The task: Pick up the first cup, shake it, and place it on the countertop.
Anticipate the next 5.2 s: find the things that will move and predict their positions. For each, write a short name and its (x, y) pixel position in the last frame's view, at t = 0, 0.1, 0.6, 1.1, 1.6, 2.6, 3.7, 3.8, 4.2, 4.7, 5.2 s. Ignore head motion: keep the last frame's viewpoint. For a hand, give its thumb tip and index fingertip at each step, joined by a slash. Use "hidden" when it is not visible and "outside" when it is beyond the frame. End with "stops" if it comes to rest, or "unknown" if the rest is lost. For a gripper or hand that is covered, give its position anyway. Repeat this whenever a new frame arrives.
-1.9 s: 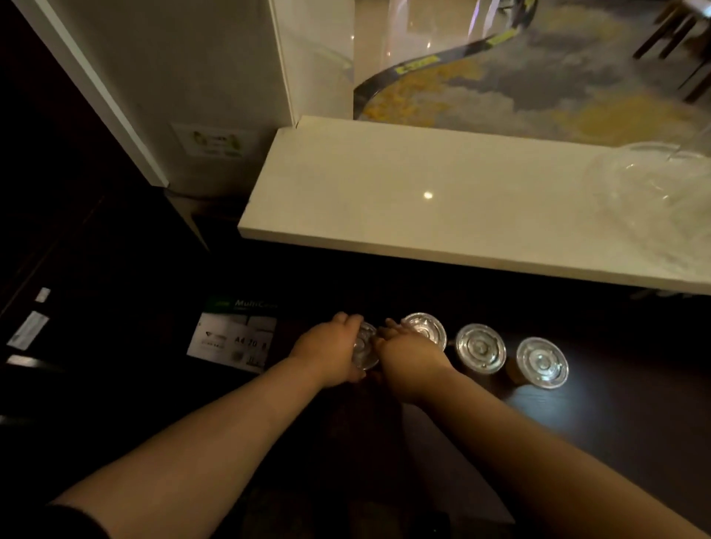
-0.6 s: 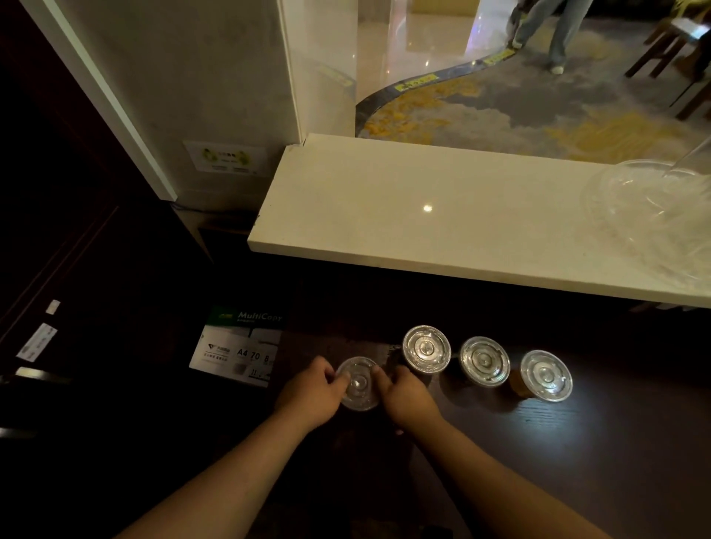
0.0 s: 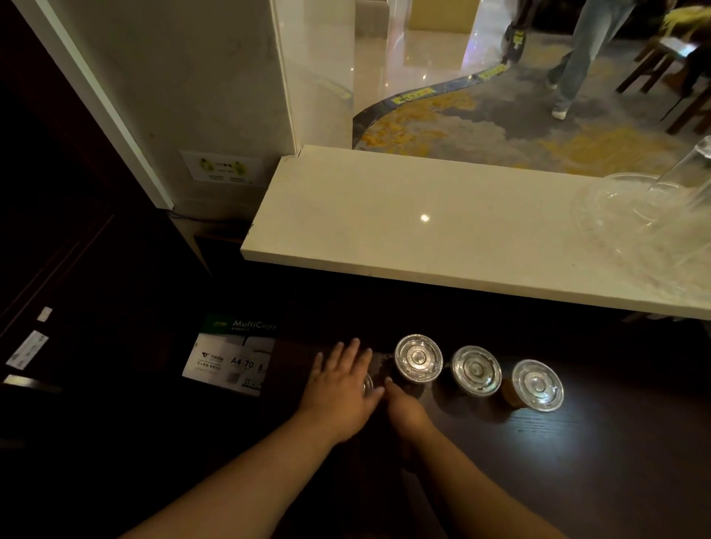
lidded plastic cup of reddish-brown drink: (366, 387) (369, 389) (366, 333) (496, 46) (529, 20) (515, 19) outside outside outside (492, 21) (394, 165)
left hand: (381, 383)/(367, 342) (385, 393)/(368, 349) (379, 343)/(378, 308) outside outside outside outside/(524, 72) (410, 1)/(522, 77) (414, 2)/(527, 76) outside/(496, 59) (425, 169)/(400, 95)
right hand: (384, 380)/(369, 397) (386, 385)/(363, 391) (386, 342)/(358, 360) (582, 3)/outside outside outside outside outside outside outside (419, 197)/(398, 197)

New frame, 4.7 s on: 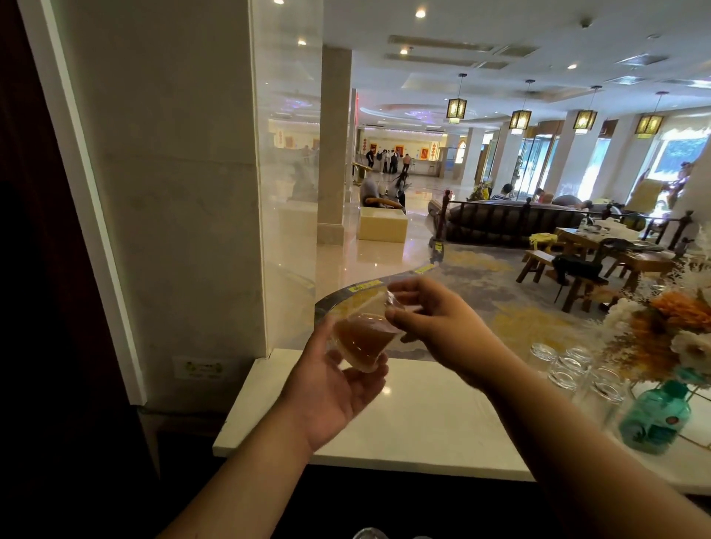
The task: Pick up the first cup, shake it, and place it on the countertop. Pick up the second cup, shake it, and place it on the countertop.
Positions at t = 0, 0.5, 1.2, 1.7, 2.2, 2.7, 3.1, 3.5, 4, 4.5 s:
lidded plastic cup of reddish-brown drink: (366, 330) (335, 376) (324, 392) stops
lidded plastic cup of reddish-brown drink: (370, 535) (370, 535) (370, 535) outside outside outside outside outside outside outside
left hand: (340, 316)/(372, 341) (352, 383)/(336, 336) (373, 474)/(364, 460) outside/(375, 530) outside outside outside outside outside outside
right hand: (389, 311)/(388, 289) (352, 400)/(338, 400) (393, 475)/(380, 465) outside outside outside outside outside outside outside

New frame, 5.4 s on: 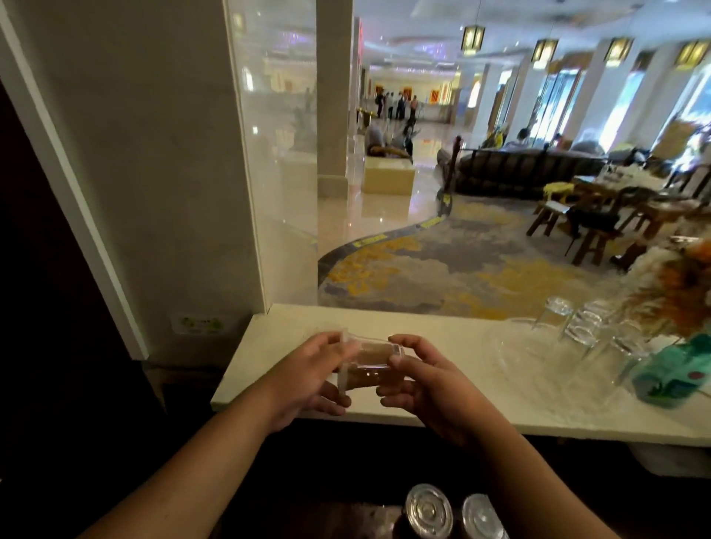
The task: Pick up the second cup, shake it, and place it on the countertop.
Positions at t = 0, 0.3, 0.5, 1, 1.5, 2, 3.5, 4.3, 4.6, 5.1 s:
lidded plastic cup of reddish-brown drink: (370, 362) (381, 352) (383, 345) (384, 354) (382, 349) (376, 330) (383, 316) (404, 344) (387, 350) (374, 354)
left hand: (361, 343)/(356, 340) (367, 315)/(365, 319) (376, 340)/(368, 309) (368, 318)/(368, 320) (372, 329)/(367, 313) (334, 311)/(392, 334) (348, 315)/(411, 341) (433, 343)/(404, 298) (402, 364)/(395, 318) (434, 404)/(426, 387)
right hand: (389, 359)/(384, 344) (401, 343)/(392, 327) (405, 339)/(390, 335) (407, 351)/(396, 331) (410, 354)/(398, 332) (382, 304)/(395, 272) (372, 283)/(385, 248) (419, 372)/(406, 361) (397, 367)/(384, 365) (437, 411)/(424, 399)

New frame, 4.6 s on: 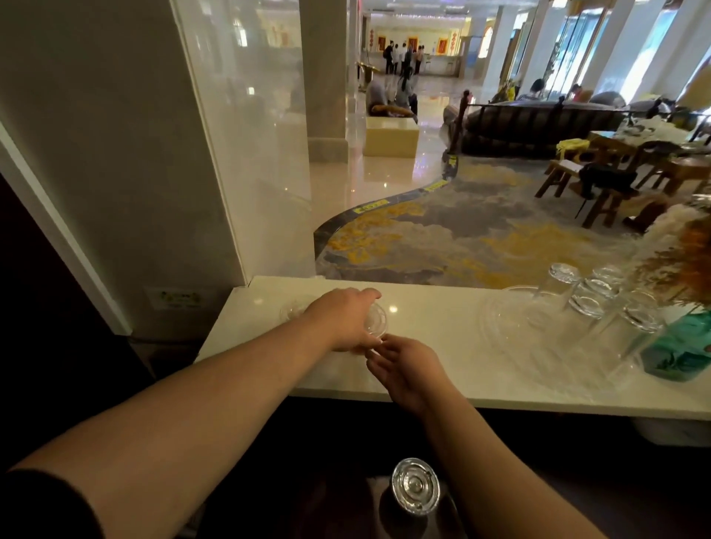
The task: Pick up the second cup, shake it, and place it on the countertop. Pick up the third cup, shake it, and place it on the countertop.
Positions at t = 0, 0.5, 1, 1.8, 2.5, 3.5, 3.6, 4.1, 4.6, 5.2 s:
lidded plastic cup of reddish-brown drink: (370, 326) (356, 331) stops
lidded plastic cup of dark green drink: (413, 489) (413, 489) (423, 490) (325, 531) (322, 527) (325, 526) (325, 525) (347, 523) (343, 474) (396, 243)
left hand: (383, 342)/(378, 290) (416, 385)/(410, 366) (422, 523)/(425, 454) (309, 516)/(303, 536) (306, 525)/outside (316, 505)/(306, 521) (313, 517)/(301, 535) (362, 535)/(346, 476) (352, 486)/(353, 451) (372, 256)/(367, 211)
right hand: (378, 345)/(365, 342) (422, 391)/(409, 377) (442, 521)/(428, 511) (336, 538)/outside (337, 506)/(340, 525) (339, 523)/(341, 532) (342, 510)/(345, 519) (367, 509)/(338, 518) (354, 474)/(335, 492) (434, 234)/(414, 222)

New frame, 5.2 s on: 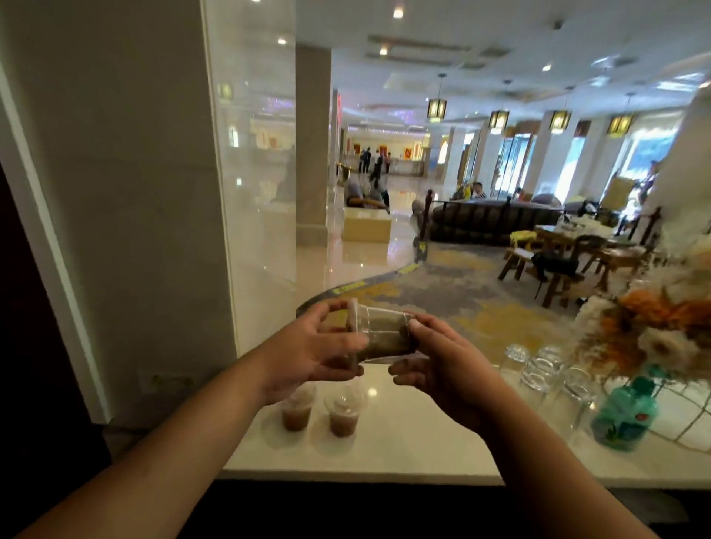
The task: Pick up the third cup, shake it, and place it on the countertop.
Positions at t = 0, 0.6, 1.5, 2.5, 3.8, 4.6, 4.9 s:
lidded plastic cup of dark green drink: (382, 335) (407, 328) (406, 334) (400, 323) stops
left hand: (366, 344)/(360, 310) (395, 333)/(383, 286) (393, 325)/(382, 294) (377, 307)/(382, 303) (366, 326)/(424, 351) stops
right hand: (407, 327)/(393, 318) (431, 318)/(415, 312) (433, 331)/(419, 317) (425, 313)/(417, 299) (394, 291)/(403, 260) stops

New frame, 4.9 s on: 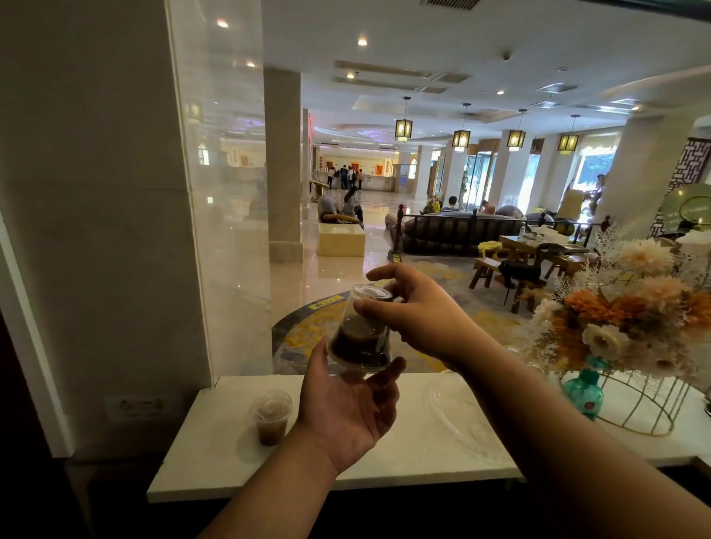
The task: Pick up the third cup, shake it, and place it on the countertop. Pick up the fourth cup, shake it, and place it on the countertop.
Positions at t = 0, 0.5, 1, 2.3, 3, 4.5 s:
lidded plastic cup of dark green drink: (363, 329) (396, 363) (383, 406) (370, 414) stops
left hand: (335, 335)/(391, 354) (394, 350)/(381, 350) (396, 418)/(383, 376) outside outside outside
right hand: (356, 300)/(367, 273) (420, 382)/(405, 365) (393, 432)/(385, 427) outside outside outside

